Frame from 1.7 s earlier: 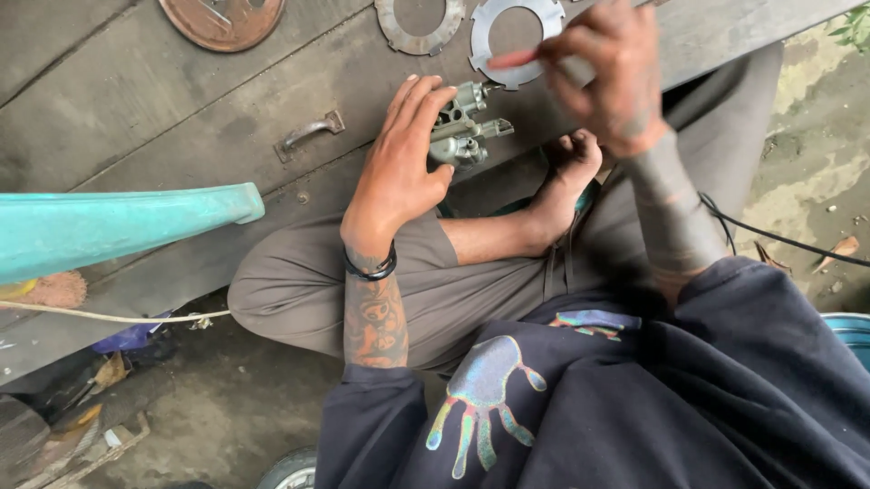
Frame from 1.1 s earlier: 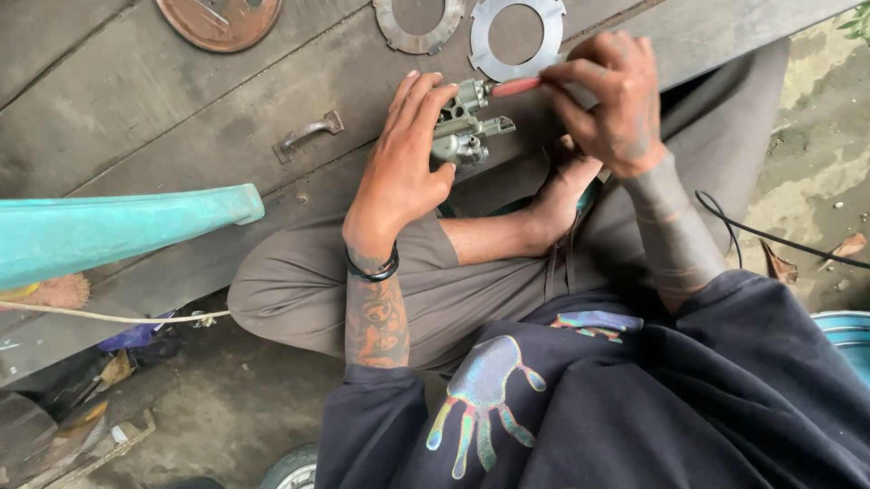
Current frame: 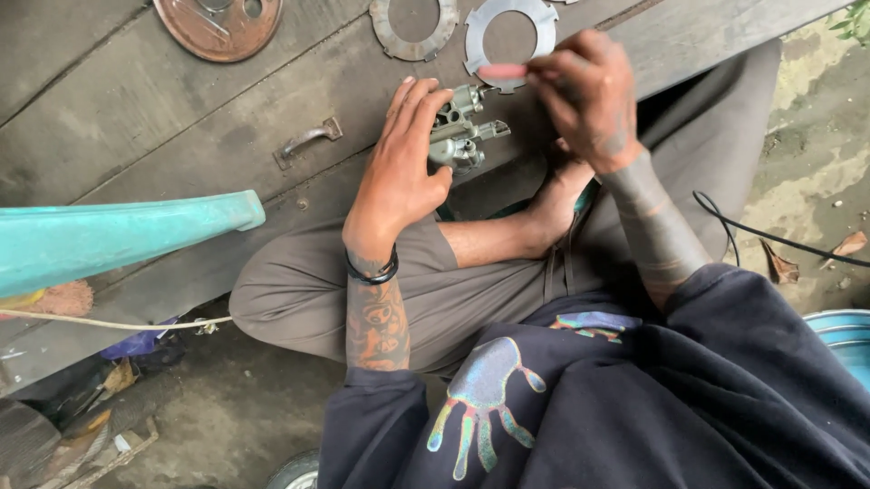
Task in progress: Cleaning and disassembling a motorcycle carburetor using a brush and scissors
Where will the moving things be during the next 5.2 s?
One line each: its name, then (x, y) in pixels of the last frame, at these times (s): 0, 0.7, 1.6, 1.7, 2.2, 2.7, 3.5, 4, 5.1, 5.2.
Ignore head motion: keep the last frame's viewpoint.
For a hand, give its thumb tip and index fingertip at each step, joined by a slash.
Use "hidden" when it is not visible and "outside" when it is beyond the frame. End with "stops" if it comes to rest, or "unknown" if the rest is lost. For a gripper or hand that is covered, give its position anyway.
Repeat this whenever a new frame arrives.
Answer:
gray metal carburetor: (457, 129) (454, 131) (455, 130) (456, 131) (457, 131) (459, 131) (437, 130) (452, 139) (442, 138) (441, 138)
red toothbrush: (531, 71) (509, 92) (521, 74) (507, 94) (511, 98) (536, 58) (501, 87) (525, 79) (489, 120) (486, 123)
left hand: (438, 169)/(449, 94) (435, 167)/(447, 96) (432, 169)/(448, 94) (433, 170)/(448, 93) (433, 169)/(447, 95) (435, 173)/(450, 96) (456, 156)/(404, 93) (431, 175)/(447, 91) (406, 174)/(449, 108) (406, 175)/(448, 108)
right hand: (532, 79)/(532, 65) (514, 100)/(510, 85) (526, 74)/(522, 65) (509, 96)/(509, 85) (511, 99)/(512, 88) (530, 63)/(533, 51) (484, 102)/(503, 87) (506, 93)/(530, 78) (472, 136)/(492, 125) (472, 139)/(491, 131)

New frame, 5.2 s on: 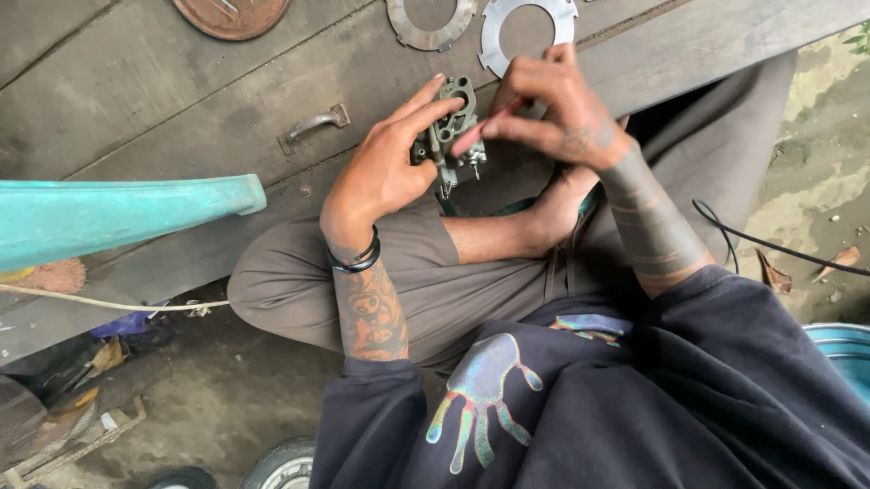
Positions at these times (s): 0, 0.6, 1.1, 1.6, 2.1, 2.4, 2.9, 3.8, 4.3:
red toothbrush: (498, 118) (492, 125) (495, 130) (504, 120) (501, 127) (491, 137) (493, 138) (529, 149) (567, 109)
left hand: (415, 169)/(460, 101) (426, 166)/(465, 103) (425, 169)/(464, 103) (425, 169)/(462, 104) (428, 170)/(464, 103) (430, 171)/(470, 104) (428, 174)/(467, 105) (443, 182)/(471, 111) (437, 170)/(466, 101)
right hand: (483, 135)/(502, 127) (493, 125)/(510, 111) (499, 126)/(514, 117) (514, 113)/(527, 102) (501, 120)/(520, 114) (490, 130)/(506, 118) (493, 136)/(520, 129) (537, 148)/(557, 129) (565, 124)/(577, 106)

